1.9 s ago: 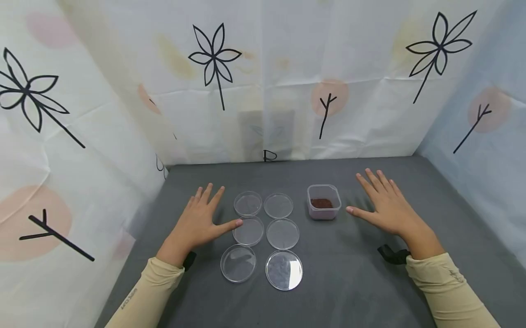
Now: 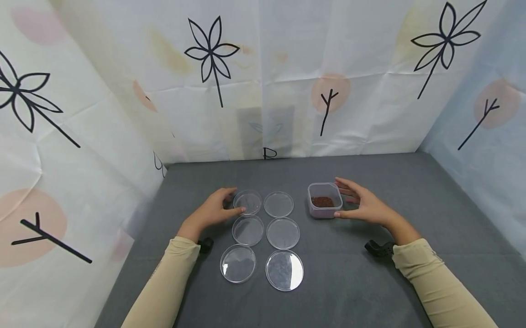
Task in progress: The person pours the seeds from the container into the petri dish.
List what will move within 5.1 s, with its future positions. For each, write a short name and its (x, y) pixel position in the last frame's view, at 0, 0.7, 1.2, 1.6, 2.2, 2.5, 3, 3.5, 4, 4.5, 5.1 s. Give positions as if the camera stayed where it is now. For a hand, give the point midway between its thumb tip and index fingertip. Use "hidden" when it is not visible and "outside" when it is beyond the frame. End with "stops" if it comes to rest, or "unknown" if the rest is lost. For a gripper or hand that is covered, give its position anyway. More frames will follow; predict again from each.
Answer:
square clear plastic seed container: (325, 200) (325, 200) (325, 199) (325, 200) (323, 190) (315, 184) (289, 181) (274, 180) (264, 182) (257, 185) (255, 185)
right hand: (335, 196) (331, 197) (329, 196) (330, 196) (327, 187) (319, 183) (292, 181) (276, 180) (265, 181) (257, 185) unknown

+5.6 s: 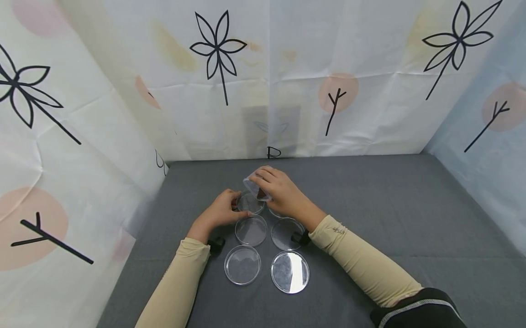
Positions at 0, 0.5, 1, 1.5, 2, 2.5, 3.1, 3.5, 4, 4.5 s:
square clear plastic seed container: (258, 186) (258, 186) (258, 185) (267, 180) (308, 176) (341, 194) (357, 197) stops
right hand: (256, 187) (257, 187) (257, 188) (268, 180) (310, 176) (346, 191) (363, 194) (356, 187) (315, 195) (296, 204)

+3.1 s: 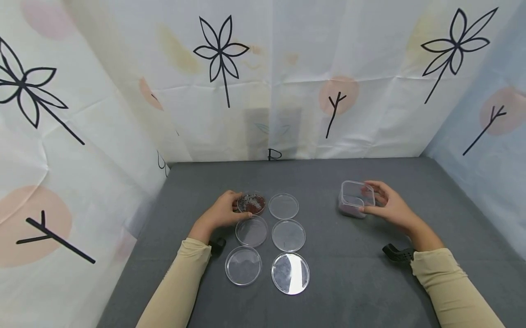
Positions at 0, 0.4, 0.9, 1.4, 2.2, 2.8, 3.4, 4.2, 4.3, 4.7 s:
clear round petri dish lid: (284, 206) (284, 206) (284, 206) (284, 206) (284, 206) (284, 203) (285, 191) (261, 200) (258, 201) (255, 201)
right hand: (363, 196) (356, 189) (316, 197) (296, 206) (289, 206) (290, 202) (282, 191) (259, 201) (257, 202) (254, 203)

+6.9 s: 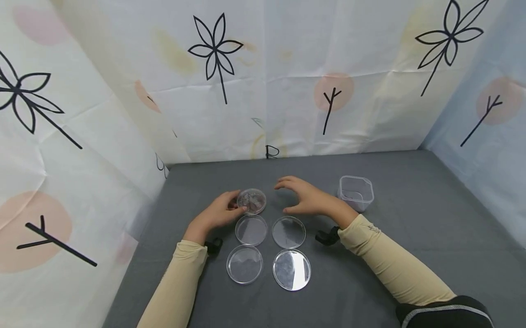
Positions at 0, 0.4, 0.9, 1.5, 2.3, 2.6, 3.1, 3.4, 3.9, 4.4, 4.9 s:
square clear plastic seed container: (356, 193) (356, 193) (356, 193) (356, 193) (356, 193) (356, 193) (355, 194) (353, 196) (338, 189) (307, 192) (277, 201)
left hand: (241, 200) (239, 202) (234, 202) (238, 212) (244, 228) stops
right hand: (278, 200) (306, 195) (339, 185) (359, 189) (361, 191) (361, 192) (362, 192) (359, 193) (344, 187) (310, 191) (279, 201)

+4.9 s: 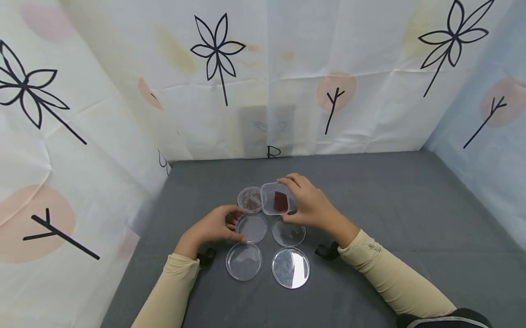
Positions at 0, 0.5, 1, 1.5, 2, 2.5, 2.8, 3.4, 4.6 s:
square clear plastic seed container: (277, 199) (266, 205) (263, 208) (260, 209) (261, 209) (263, 207) (274, 202) (317, 189) (355, 190)
right hand: (280, 199) (266, 207) (259, 211) (257, 212) (257, 212) (261, 209) (276, 202) (322, 187) (363, 185)

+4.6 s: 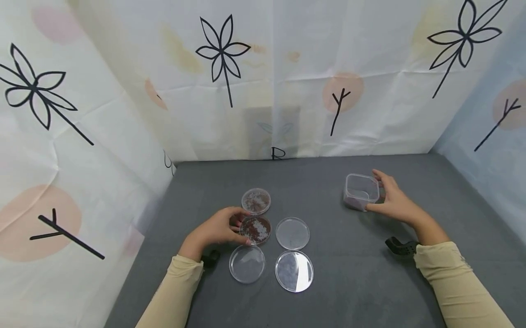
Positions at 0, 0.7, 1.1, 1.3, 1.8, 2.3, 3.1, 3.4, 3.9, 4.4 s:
right hand: (369, 187) (334, 193) (315, 205) (310, 212) (306, 224) (304, 230) (302, 235) (301, 235) (297, 235) (296, 234)

